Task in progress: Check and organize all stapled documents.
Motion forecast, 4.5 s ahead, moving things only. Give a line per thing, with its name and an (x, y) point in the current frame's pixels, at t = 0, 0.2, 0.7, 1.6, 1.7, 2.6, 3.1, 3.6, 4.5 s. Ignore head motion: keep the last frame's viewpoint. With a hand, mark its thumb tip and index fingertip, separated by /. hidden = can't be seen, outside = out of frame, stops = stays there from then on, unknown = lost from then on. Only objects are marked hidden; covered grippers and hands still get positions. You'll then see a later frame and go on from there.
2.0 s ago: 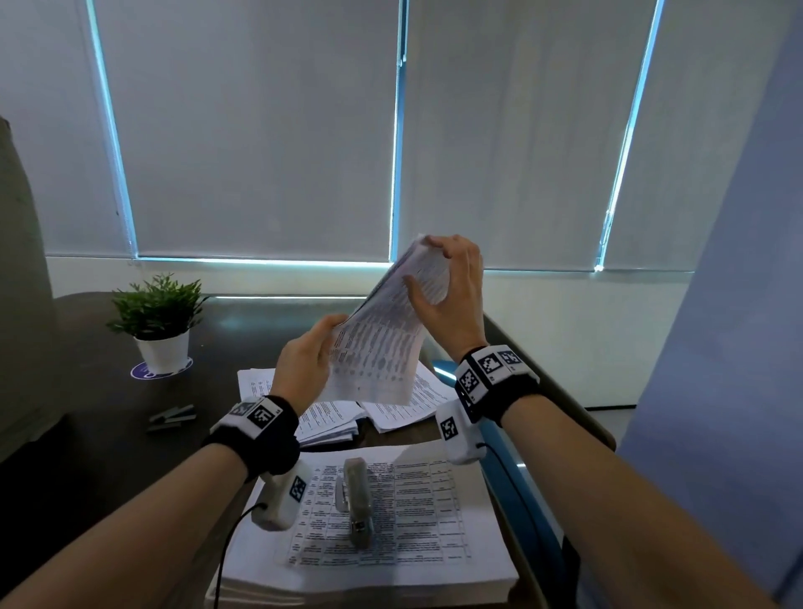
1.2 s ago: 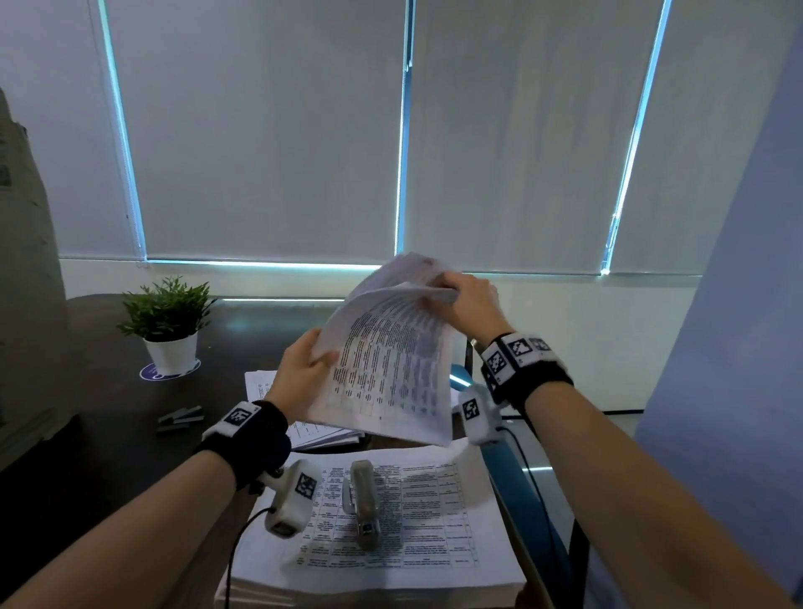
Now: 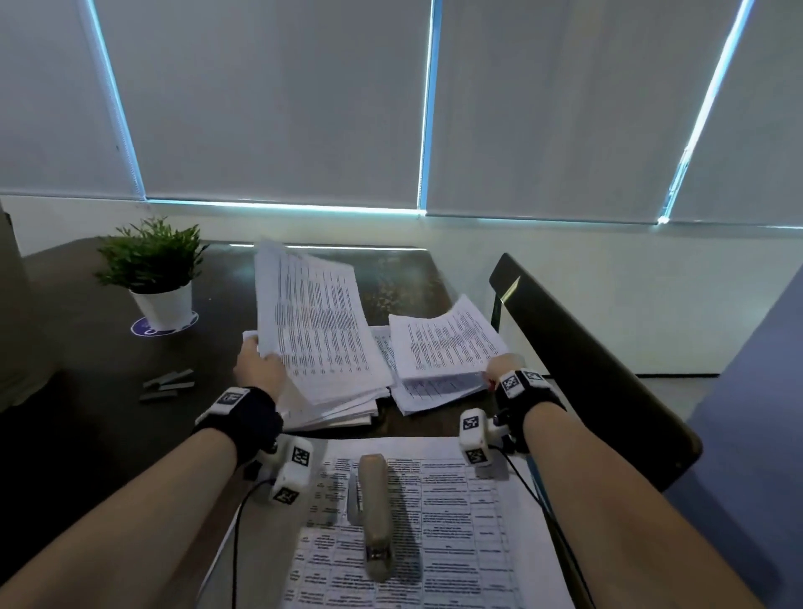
sheaf of printed documents: (314, 326) (325, 314) (376, 309) (333, 305) (331, 315) (318, 336) (312, 337) (301, 322) (276, 315)
stapled printed document: (444, 343) (431, 354) (365, 380) stops
left hand: (271, 362)/(270, 342) (272, 322)/(291, 293) (311, 321)/(321, 276) (254, 344)/(264, 320) (254, 353)/(262, 331) (248, 344)/(265, 320) (244, 333)/(262, 314) (234, 322)/(248, 301) (220, 355)/(226, 339)
right hand: (475, 383)/(485, 379) (470, 333)/(488, 312) (448, 224)/(463, 181) (440, 295)/(437, 302) (402, 324)/(394, 324) (380, 282)/(360, 240) (369, 249)/(362, 212) (368, 248)/(358, 210) (349, 337)/(352, 343)

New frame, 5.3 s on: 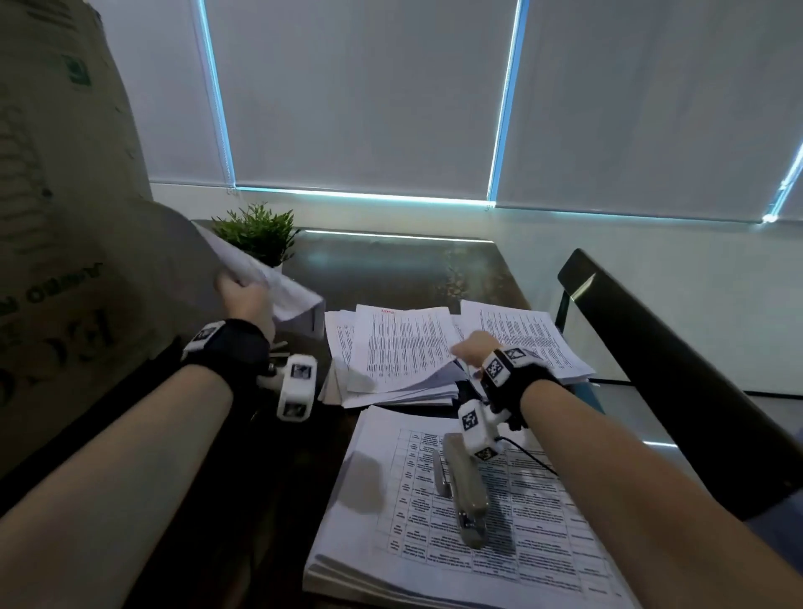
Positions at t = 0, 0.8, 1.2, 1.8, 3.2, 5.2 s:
sheaf of printed documents: (232, 270) (513, 339) (514, 338) (514, 338) hidden hidden
pile of documents with red heading: (389, 370) (389, 370) (435, 337) (415, 318) hidden (83, 483)
left hand: (252, 283)/(239, 272) (373, 337)/(367, 339) (358, 354)/(341, 355) (357, 343)/(336, 321) (150, 313)/(152, 300) (110, 438)/(124, 423)
right hand: (452, 343)/(457, 352) (561, 344)/(572, 342) (425, 373)/(433, 365) (419, 359)/(423, 351) (249, 345)/(269, 334) (284, 435)/(294, 423)

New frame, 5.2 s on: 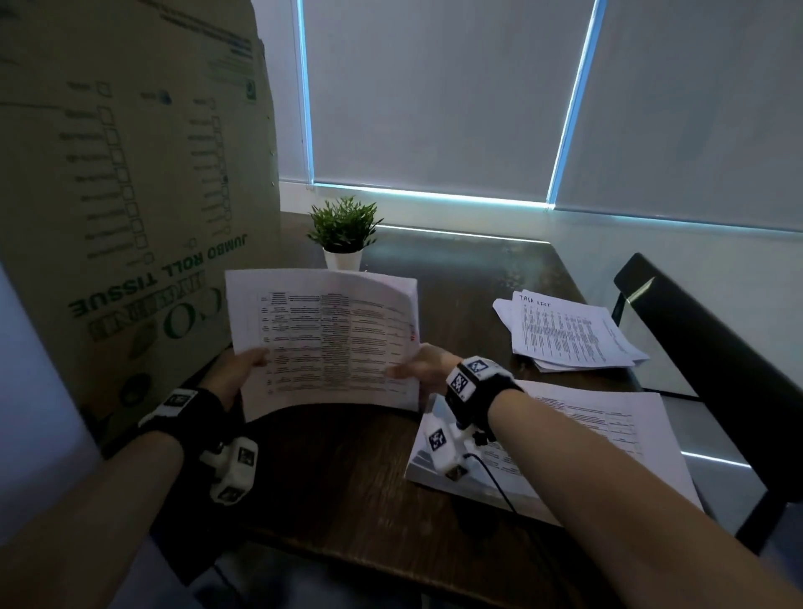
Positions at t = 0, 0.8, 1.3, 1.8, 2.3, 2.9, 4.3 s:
pile of documents with red heading: (326, 342) (459, 312) (437, 326) stops
pile of documents headed TASK LIST: (567, 333) (567, 333) (567, 333) (578, 328) (620, 251) (612, 298) (558, 340)
left hand: (267, 357)/(273, 349) (428, 324)/(425, 323) (446, 308)/(429, 296) (546, 340)/(530, 338) (573, 250)/(569, 238) (562, 299)/(564, 296) (370, 365)/(359, 373)
right hand: (384, 372)/(388, 367) (494, 321)/(495, 314) (571, 310)/(576, 315) (619, 344)/(622, 348) (647, 307)/(643, 285) (626, 308)/(631, 307) (587, 358)/(599, 349)

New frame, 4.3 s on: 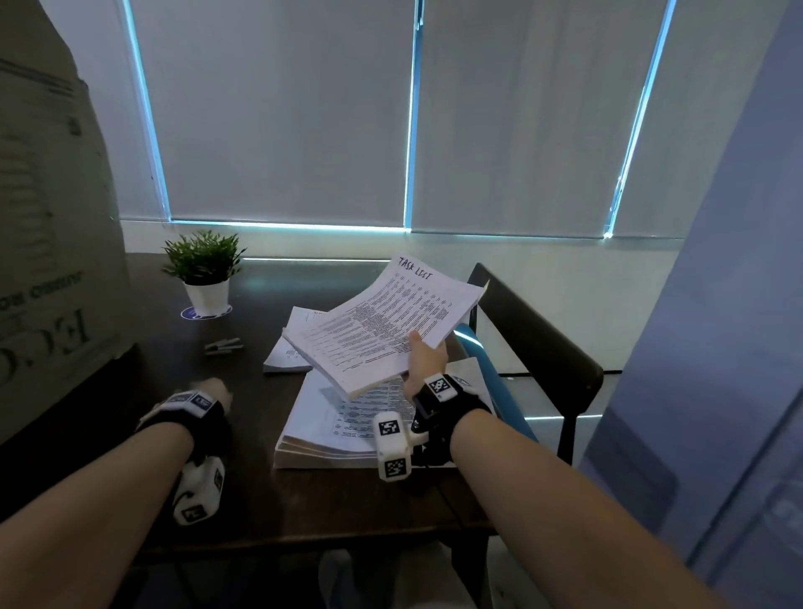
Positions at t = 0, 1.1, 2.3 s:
pile of documents headed TASK LIST: (383, 323) (402, 341) (403, 318)
left hand: (235, 379)/(226, 391) (329, 328)/(336, 313) (334, 337)/(345, 345)
right hand: (410, 335)/(420, 327) (455, 356)/(454, 339) (462, 325)/(461, 333)

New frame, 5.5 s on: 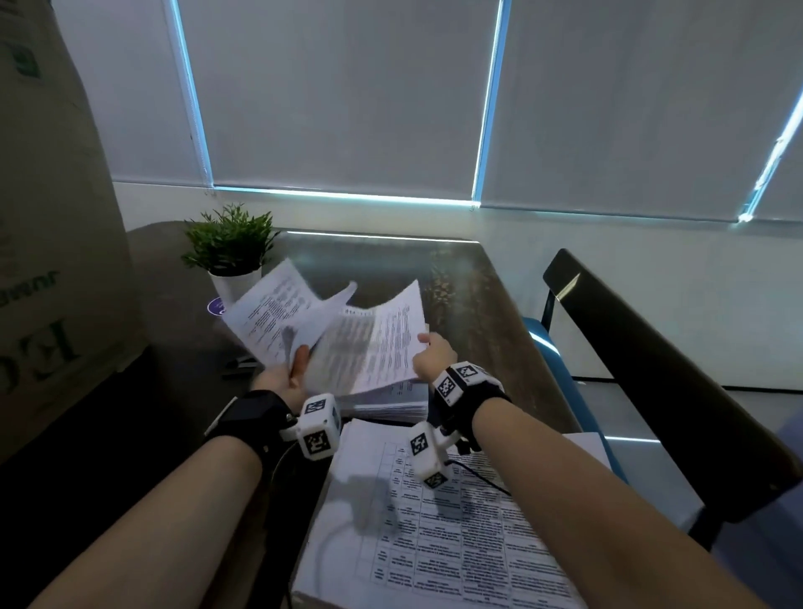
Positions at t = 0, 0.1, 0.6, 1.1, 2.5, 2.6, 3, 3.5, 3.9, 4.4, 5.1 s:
pile of documents with red heading: hidden hidden (350, 297) (374, 348) (448, 325) (454, 329) (457, 320) (466, 308) (467, 310) (472, 298) (472, 325)
pile of documents headed TASK LIST: (370, 345) (367, 356) (379, 388) (379, 388) hidden hidden hidden hidden hidden hidden hidden
right hand: (423, 362)/(421, 338) (422, 370)/(419, 348) (394, 325)/(390, 325) (419, 352)/(420, 362) (477, 301)/(480, 289) (480, 306)/(482, 300) (486, 296)/(484, 291) (488, 290)/(490, 290) (490, 293)/(493, 292) (496, 290)/(498, 283) (480, 281)/(473, 244)

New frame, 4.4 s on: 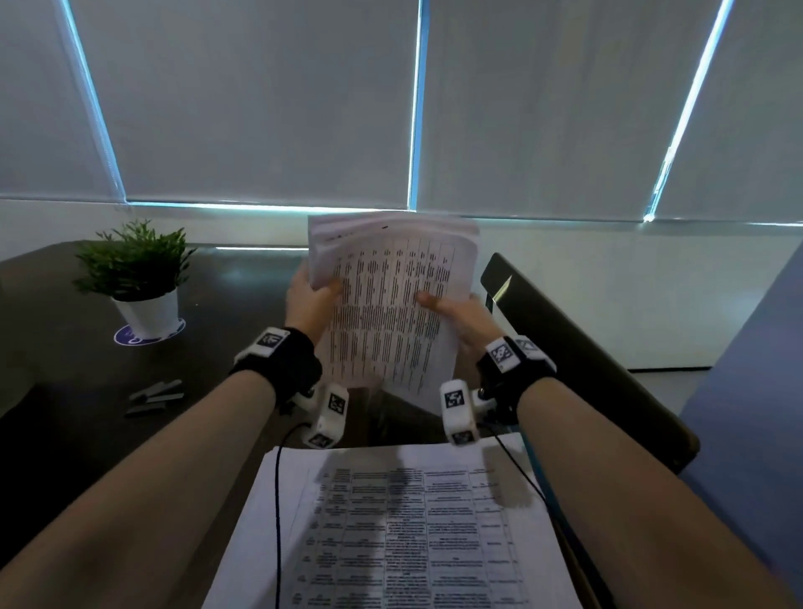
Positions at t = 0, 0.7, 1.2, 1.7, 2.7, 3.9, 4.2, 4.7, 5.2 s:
pile of documents with red heading: (389, 311) (389, 339) (391, 309) (435, 256) (406, 507) (415, 524) (421, 536) (411, 537) (413, 545)
left hand: (336, 288)/(341, 279) (355, 327)/(356, 315) (335, 296)/(344, 288) (363, 294)/(362, 316) (331, 500)/(329, 492) (362, 532)/(330, 523) (338, 516)/(333, 515) (330, 526)/(326, 515) (331, 530)/(316, 521)
right hand: (413, 301)/(419, 294) (395, 293)/(386, 256) (426, 293)/(427, 285) (477, 272)/(483, 269) (502, 514)/(507, 496) (437, 493)/(458, 430) (470, 508)/(495, 493) (464, 501)/(485, 478) (453, 500)/(473, 481)

